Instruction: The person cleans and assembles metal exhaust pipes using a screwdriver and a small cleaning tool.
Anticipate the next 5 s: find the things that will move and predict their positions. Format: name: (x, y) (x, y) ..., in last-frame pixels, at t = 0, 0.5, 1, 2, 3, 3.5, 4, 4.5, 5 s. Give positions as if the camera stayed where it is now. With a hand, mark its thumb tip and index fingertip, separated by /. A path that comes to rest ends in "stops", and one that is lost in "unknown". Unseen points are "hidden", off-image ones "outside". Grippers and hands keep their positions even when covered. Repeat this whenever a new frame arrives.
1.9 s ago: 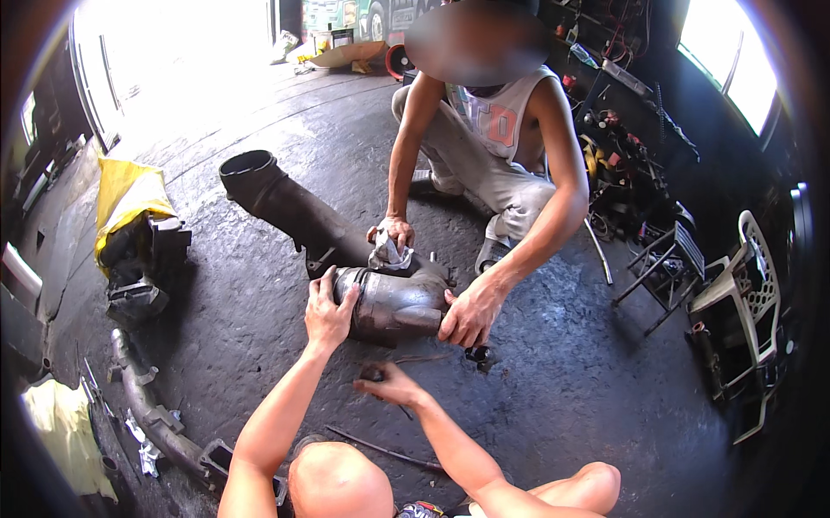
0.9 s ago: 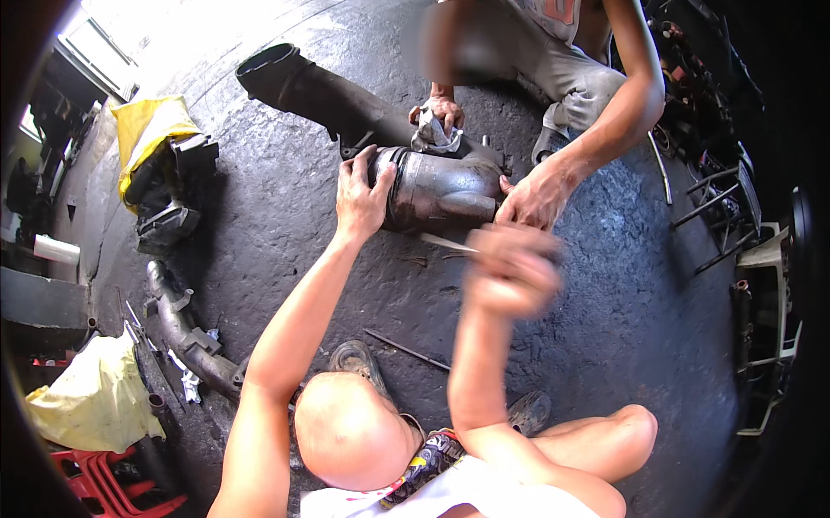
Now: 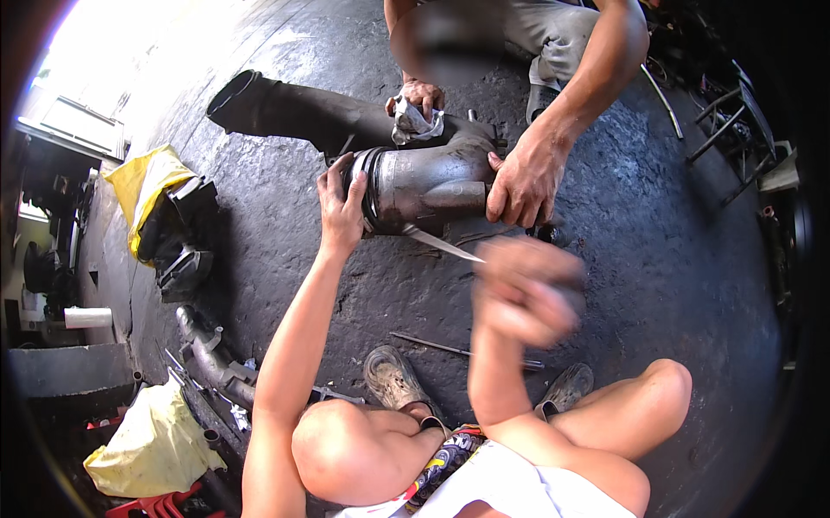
black-handled screwdriver: (473, 258) (431, 243) (471, 267) (470, 263) (491, 265) (473, 274) (490, 282) (504, 288) (497, 288)
large curved metal pipe: (363, 123) (368, 122) (347, 124) (335, 132) (330, 136) (351, 127) (345, 125) (335, 132) (340, 133)
left hand: (360, 174)/(348, 157) (362, 172)/(344, 152) (366, 185)/(339, 158) (373, 182)/(334, 167) (368, 189)/(338, 167) (355, 195)/(335, 169) (350, 193)/(335, 168) (349, 190)/(336, 165) (341, 190)/(333, 165)
right hand: (543, 291)/(535, 288) (406, 239)/(414, 248) (477, 270)/(476, 264) (499, 282)/(498, 257) (524, 293)/(503, 261) (514, 309)/(497, 279) (512, 305)/(498, 277) (533, 315)/(519, 288) (527, 316)/(518, 289)

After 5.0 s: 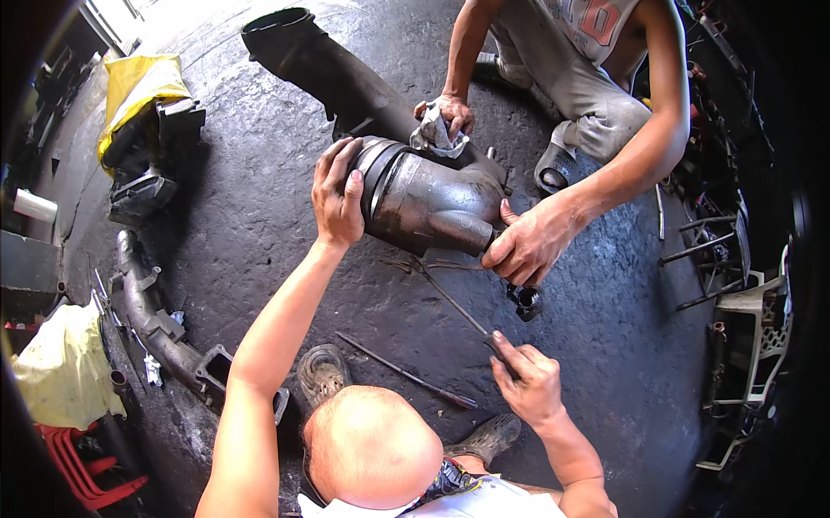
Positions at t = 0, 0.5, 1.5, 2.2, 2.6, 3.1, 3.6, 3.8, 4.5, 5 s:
black-handled screwdriver: (476, 326) (448, 311) (428, 304) (426, 307) (461, 331) (465, 340) (434, 324) (456, 347) (428, 302) (405, 280)
short black rubber coupling: (370, 181) (370, 178) (368, 181) (359, 182) (362, 183) (356, 181) (341, 174) (321, 175) (278, 145) (300, 125)
left hand: (360, 173)/(357, 142) (352, 165)/(359, 140) (353, 156)/(366, 135) (345, 152)/(360, 133) (354, 159)/(364, 137) (352, 155)/(366, 137) (361, 151)/(373, 136) (357, 154)/(370, 136) (380, 141)/(391, 123) (412, 116)/(410, 98)
right hand: (495, 361)/(497, 334) (462, 346)/(465, 316) (442, 343)/(446, 308) (440, 337)/(444, 308) (470, 362)/(473, 331) (484, 379)/(488, 347) (449, 363)/(456, 333) (474, 389)/(480, 359) (428, 324)/(441, 307) (399, 296)/(403, 304)

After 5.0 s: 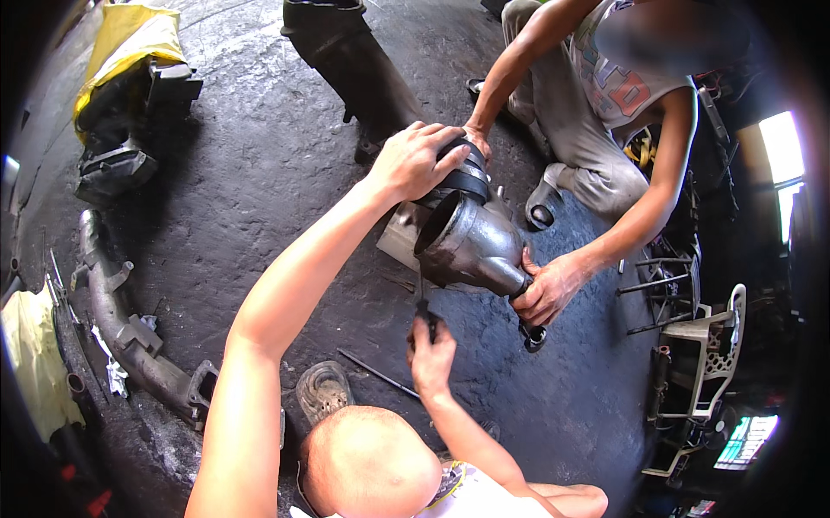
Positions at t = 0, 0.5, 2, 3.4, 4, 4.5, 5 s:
black-handled screwdriver: (423, 304) (422, 348) (382, 329) (350, 338) (346, 348) (406, 340) (236, 260)
large curved metal pipe: (393, 113) (393, 113) (393, 113) (390, 170) (382, 180) (378, 184) (376, 172)
short black rubber coupling: (454, 172) (438, 163) (184, 203) stops
left hand: (466, 153)/(459, 130) (439, 178)/(419, 118) (404, 227)/(397, 143) (211, 231)/(199, 226) (250, 328)/(242, 335) (278, 346)/(270, 349) (187, 221)/(201, 231)
right hand: (415, 319)/(416, 327) (420, 365)/(431, 353) (415, 347)/(415, 324) (376, 361)/(385, 348) (374, 367)/(381, 354) (449, 348)/(442, 331) (258, 274)/(262, 244)

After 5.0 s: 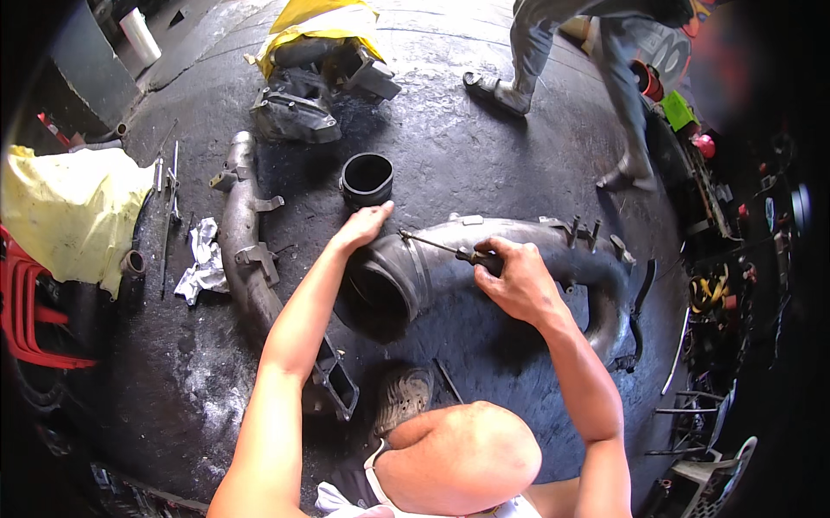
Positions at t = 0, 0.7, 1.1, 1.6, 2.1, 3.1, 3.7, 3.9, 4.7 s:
black-handled screwdriver: (456, 251) (442, 233) (445, 235) (446, 238) (445, 262) (431, 235) (429, 242) (430, 227) (444, 234)
large curved metal pipe: (525, 242) (528, 243) (540, 239) (524, 255) (515, 259) (523, 254) (525, 257) (526, 255) (551, 245)
left hand: (390, 201)/(386, 216) (407, 221)/(411, 244) (406, 220)/(416, 238) (404, 220)/(412, 236) (393, 223)/(404, 241) (397, 229)/(410, 238) (400, 220)/(409, 229) (396, 220)/(403, 229) (413, 245)/(420, 236)
right hand: (479, 268)/(482, 251) (461, 249)/(474, 245) (474, 256)/(466, 238) (418, 232)/(434, 241) (421, 240)/(438, 257) (418, 213)/(438, 181) (401, 256)/(384, 235) (403, 230)/(391, 194) (435, 221)/(470, 223)

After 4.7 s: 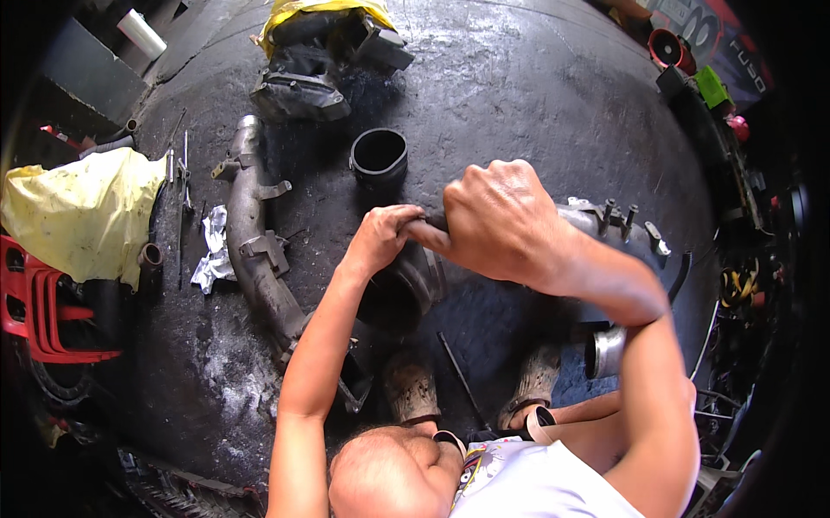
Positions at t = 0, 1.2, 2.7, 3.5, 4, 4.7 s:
black-handled screwdriver: (436, 220) (429, 228) (448, 222) (427, 233) (427, 231) (444, 237)
large curved metal pipe: (571, 224) (543, 270) (546, 259) (535, 261) (536, 262) (544, 262)
left hand: (412, 225)/(420, 214) (425, 221)/(427, 211) (427, 219)/(426, 212) (421, 220)/(424, 213) (422, 218)/(422, 196) (429, 220)/(433, 213)
right hand: (419, 209)/(467, 206) (465, 259)/(441, 233) (453, 241)/(503, 229) (433, 265)/(489, 229) (462, 245)/(467, 229) (446, 262)/(498, 244)

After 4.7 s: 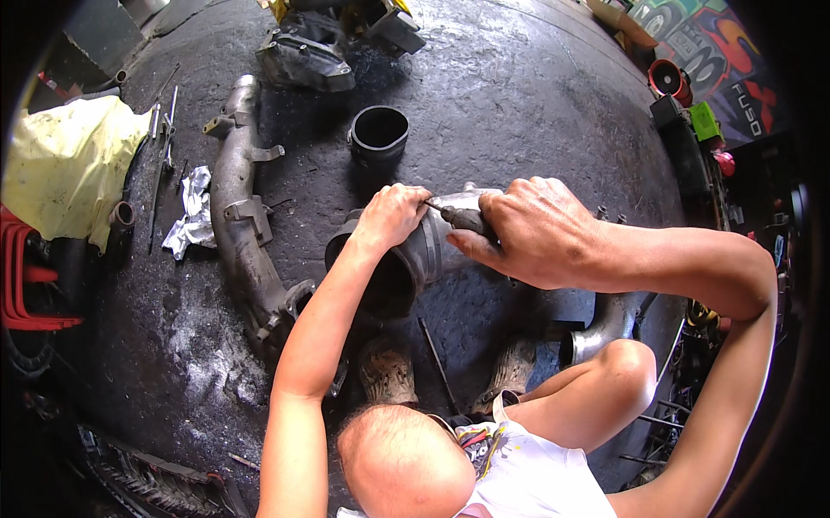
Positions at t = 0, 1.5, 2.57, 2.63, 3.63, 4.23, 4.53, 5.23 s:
black-handled screwdriver: (458, 216) (454, 200) (458, 215) (457, 214) (444, 210) (457, 202) (461, 204) (453, 194)
large curved metal pipe: (534, 256) (525, 243) (528, 244) (527, 244) (519, 220) (523, 242) (526, 248) (548, 231)
right hand: (460, 242)/(509, 230) (462, 221)/(499, 217) (473, 239)/(525, 238) (472, 236)/(521, 237) (445, 202)/(474, 259) (467, 216)/(499, 248) (486, 234)/(521, 220) (442, 211)/(460, 178)

